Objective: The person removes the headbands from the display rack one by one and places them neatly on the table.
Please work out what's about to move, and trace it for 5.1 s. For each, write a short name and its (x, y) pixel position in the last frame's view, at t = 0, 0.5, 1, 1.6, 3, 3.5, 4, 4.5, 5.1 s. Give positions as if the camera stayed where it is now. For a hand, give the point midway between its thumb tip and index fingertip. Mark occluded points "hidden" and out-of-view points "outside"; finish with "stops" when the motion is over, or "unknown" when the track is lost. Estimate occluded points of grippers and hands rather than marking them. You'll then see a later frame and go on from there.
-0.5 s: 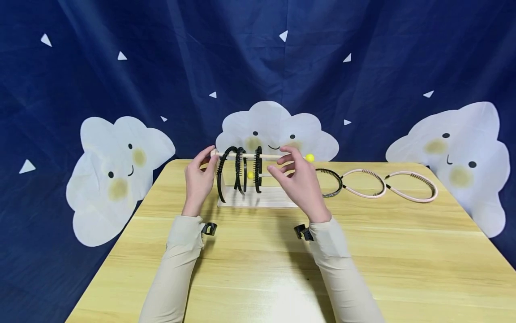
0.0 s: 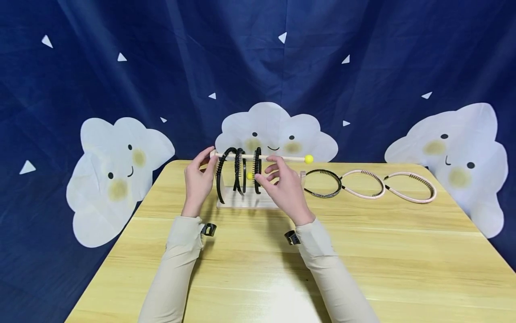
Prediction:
black ridged headband: (258, 169) (258, 169) (257, 168) (257, 168) (287, 154) (297, 153) (319, 158) (329, 169) (361, 174)
right hand: (259, 167) (252, 173) (255, 171) (259, 166) (298, 150) (311, 151) (337, 157) (351, 169) (384, 178)

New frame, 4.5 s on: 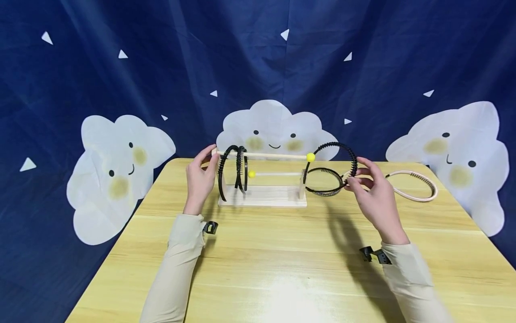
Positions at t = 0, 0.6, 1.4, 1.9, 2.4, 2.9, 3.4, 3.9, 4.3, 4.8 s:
black ridged headband: (331, 167) (363, 172) (414, 188) (429, 198) (440, 210) (438, 217) (434, 220) stops
right hand: (353, 168) (386, 177) (440, 196) (455, 208) (467, 218) (465, 225) (462, 227) (466, 228) stops

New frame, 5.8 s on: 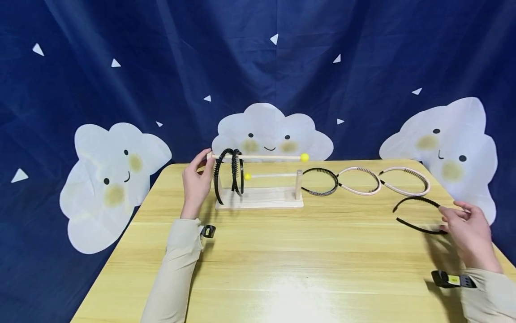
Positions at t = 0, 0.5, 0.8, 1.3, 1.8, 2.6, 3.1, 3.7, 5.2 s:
right hand: (447, 205) (421, 190) (403, 181) (374, 168) (350, 157) (300, 155) (260, 163) (242, 168) (234, 163)

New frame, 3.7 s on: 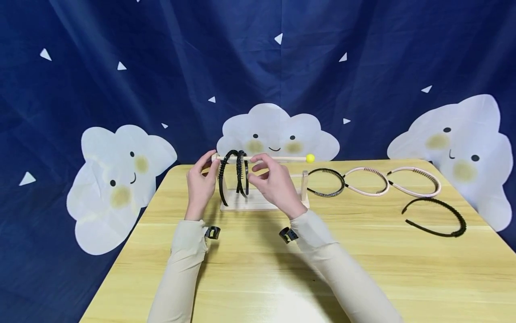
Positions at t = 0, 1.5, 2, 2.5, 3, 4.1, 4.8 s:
thin black toothed headband: (244, 174) (242, 171) (249, 169) (260, 168) (268, 166) (292, 165) (305, 166)
right hand: (247, 169) (238, 164) (246, 162) (259, 161) (273, 159) (306, 161) (322, 165)

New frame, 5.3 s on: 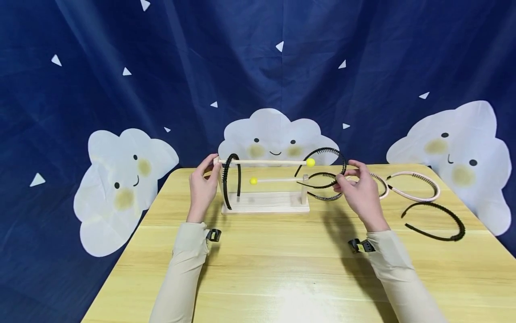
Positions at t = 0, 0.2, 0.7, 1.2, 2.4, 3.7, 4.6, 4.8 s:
thin black toothed headband: (322, 168) (329, 169) (353, 175) (374, 194) (374, 211) (375, 216) stops
right hand: (344, 166) (352, 169) (378, 177) (400, 197) (396, 219) (398, 224) (403, 221) (404, 221)

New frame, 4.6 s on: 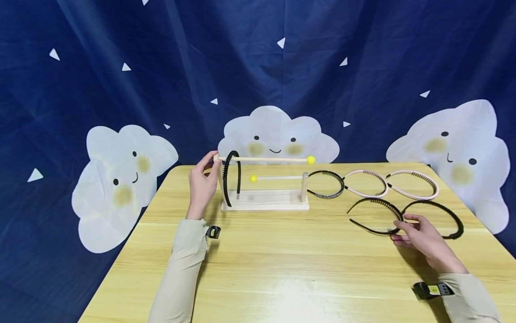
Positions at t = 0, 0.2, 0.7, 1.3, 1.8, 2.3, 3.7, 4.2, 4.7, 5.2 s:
right hand: (402, 219) (404, 219) (405, 217) (398, 212) (381, 200) (360, 189) (270, 165) (239, 157) (225, 154) (223, 157)

